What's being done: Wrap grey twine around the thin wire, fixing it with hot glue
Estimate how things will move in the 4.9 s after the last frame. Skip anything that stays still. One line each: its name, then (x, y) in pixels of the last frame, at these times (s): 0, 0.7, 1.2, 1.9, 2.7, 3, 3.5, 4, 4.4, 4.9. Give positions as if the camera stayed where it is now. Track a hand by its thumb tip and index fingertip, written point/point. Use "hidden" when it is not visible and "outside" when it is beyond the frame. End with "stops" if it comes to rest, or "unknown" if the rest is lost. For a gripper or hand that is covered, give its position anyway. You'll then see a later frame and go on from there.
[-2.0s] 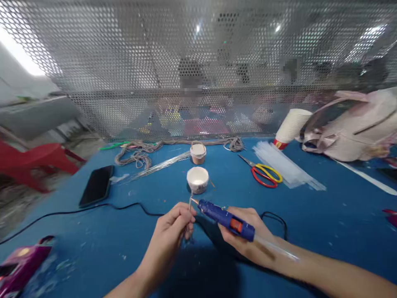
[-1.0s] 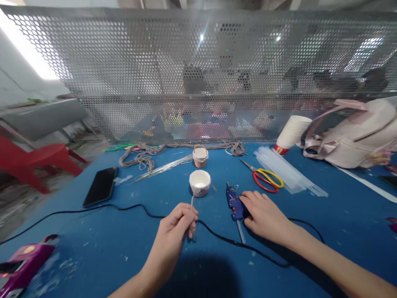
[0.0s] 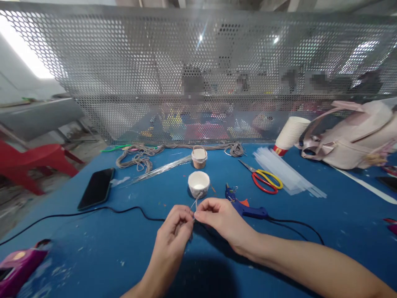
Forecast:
left hand: (195, 219)/(193, 230) (193, 209)/(188, 215) (191, 208)/(187, 218) (193, 208)/(187, 220) (192, 210)/(189, 220) (193, 211)/(190, 222) (193, 212)/(188, 224) (196, 219)/(192, 227) (197, 221)/(194, 231) (198, 220)/(197, 226)
right hand: (194, 215)/(199, 220) (197, 219)/(202, 219) (198, 217)/(201, 219) (200, 214)/(203, 216) (201, 211)/(203, 213) (202, 209)/(205, 211) (203, 209)/(204, 210) (199, 208)/(200, 208) (196, 212)/(196, 210) (196, 212)/(198, 210)

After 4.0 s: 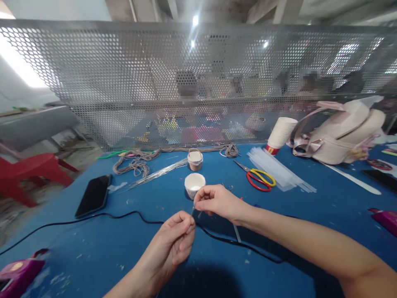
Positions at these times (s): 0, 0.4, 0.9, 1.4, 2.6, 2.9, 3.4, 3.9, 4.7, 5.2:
thin wire wrapped with grey twine: (194, 210) (194, 212) (194, 213) (192, 206) (189, 204) (189, 204) (187, 203) (185, 203) (189, 206) (198, 214)
left hand: (192, 218)/(189, 227) (193, 220)/(191, 230) (194, 219)/(193, 226) (194, 212)/(194, 220) (191, 210)/(192, 220) (189, 211)/(190, 219) (186, 211)/(188, 214) (184, 210)/(186, 215) (189, 213)/(191, 220) (197, 224)/(196, 233)
right hand: (195, 208)/(196, 208) (192, 212)/(192, 210) (192, 212)/(195, 210) (196, 209)/(198, 209) (201, 213)/(202, 211) (201, 213)/(202, 212) (199, 213)/(200, 212) (197, 212)/(197, 212) (189, 212)/(190, 212) (189, 218)/(186, 215)

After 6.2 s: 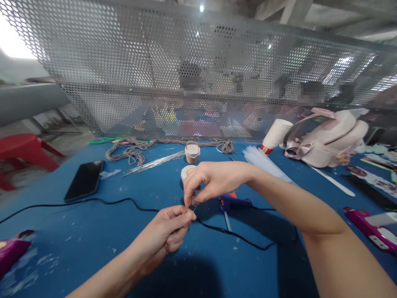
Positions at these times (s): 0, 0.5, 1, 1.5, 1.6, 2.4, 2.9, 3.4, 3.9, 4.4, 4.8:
thin wire wrapped with grey twine: (195, 208) (191, 198) (189, 196) (189, 196) (189, 196) (195, 204) (194, 203) (187, 198) (185, 195) stops
left hand: (194, 213)/(193, 221) (190, 204)/(186, 216) (188, 202)/(187, 213) (187, 202)/(188, 211) (187, 202)/(189, 211) (193, 212)/(191, 221) (192, 210)/(190, 219) (187, 204)/(184, 213) (184, 203)/(185, 209) stops
right hand: (194, 205)/(189, 212) (201, 208)/(194, 213) (202, 205)/(198, 209) (198, 202)/(190, 206) (197, 202)/(188, 206) (185, 202)/(181, 203) (185, 197)/(182, 199) (197, 203)/(188, 209) (197, 204)/(191, 209) (200, 198)/(194, 204) (203, 199)/(197, 205)

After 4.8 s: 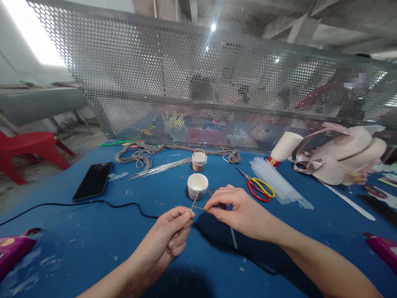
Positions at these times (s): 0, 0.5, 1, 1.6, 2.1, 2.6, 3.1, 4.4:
thin wire wrapped with grey twine: (194, 204) (195, 205) (198, 208) (194, 206) (187, 198) (187, 201) (186, 197) (180, 199)
left hand: (192, 213)/(193, 219) (193, 213)/(193, 222) (195, 216)/(195, 225) (194, 213)/(191, 223) (187, 206)/(186, 212) (189, 208)/(187, 212) (187, 205)/(184, 208) (189, 215)/(183, 212)
right hand: (211, 211)/(204, 217) (208, 214)/(201, 219) (199, 213)/(192, 215) (185, 215)/(187, 216) (193, 213)/(186, 207) (192, 210)/(187, 203) (192, 232)/(196, 237) (183, 251)/(180, 250)

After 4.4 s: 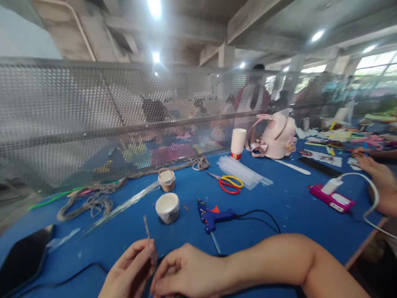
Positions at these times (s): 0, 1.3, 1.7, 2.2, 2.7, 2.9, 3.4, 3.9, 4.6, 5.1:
thin wire wrapped with grey twine: (148, 232) (191, 242) (193, 245) (191, 249) (193, 249) (193, 250) (189, 253) (189, 253) (187, 254) (190, 247)
left hand: (160, 246)/(156, 245) (193, 261)/(188, 267) (194, 261)/(191, 262) (193, 259)/(191, 267) (192, 261)/(190, 270) (191, 261)/(191, 271) (188, 259)/(188, 271) (188, 259)/(187, 273) (186, 257)/(187, 263) (183, 260)/(184, 261)
right hand: (152, 292)/(157, 294) (199, 216)/(194, 221) (198, 227)/(196, 230) (191, 237)/(191, 245) (194, 236)/(192, 242) (195, 233)/(195, 241) (192, 242)/(193, 242) (191, 247)/(193, 248) (192, 237)/(192, 247) (184, 262)/(185, 257)

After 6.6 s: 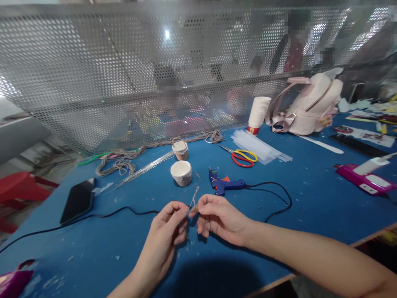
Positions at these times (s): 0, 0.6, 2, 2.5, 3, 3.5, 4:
blue hot glue gun: (220, 185) (220, 185) (220, 185) (220, 185) (218, 180) (223, 196) (219, 185)
thin wire wrapped with grey twine: (192, 203) (191, 199) (184, 201) (183, 205) (182, 200) (177, 198) (204, 215)
left hand: (188, 207)/(186, 214) (188, 205)/(189, 209) (187, 210)/(187, 213) (186, 205)/(186, 214) (183, 202)/(185, 215) (180, 207)/(180, 220) (203, 226)/(209, 232)
right hand: (197, 212)/(200, 210) (194, 213)/(198, 211) (191, 219)/(184, 220) (205, 227)/(203, 226) (229, 186)/(220, 176) (216, 210)/(214, 209) (205, 198)/(209, 200)

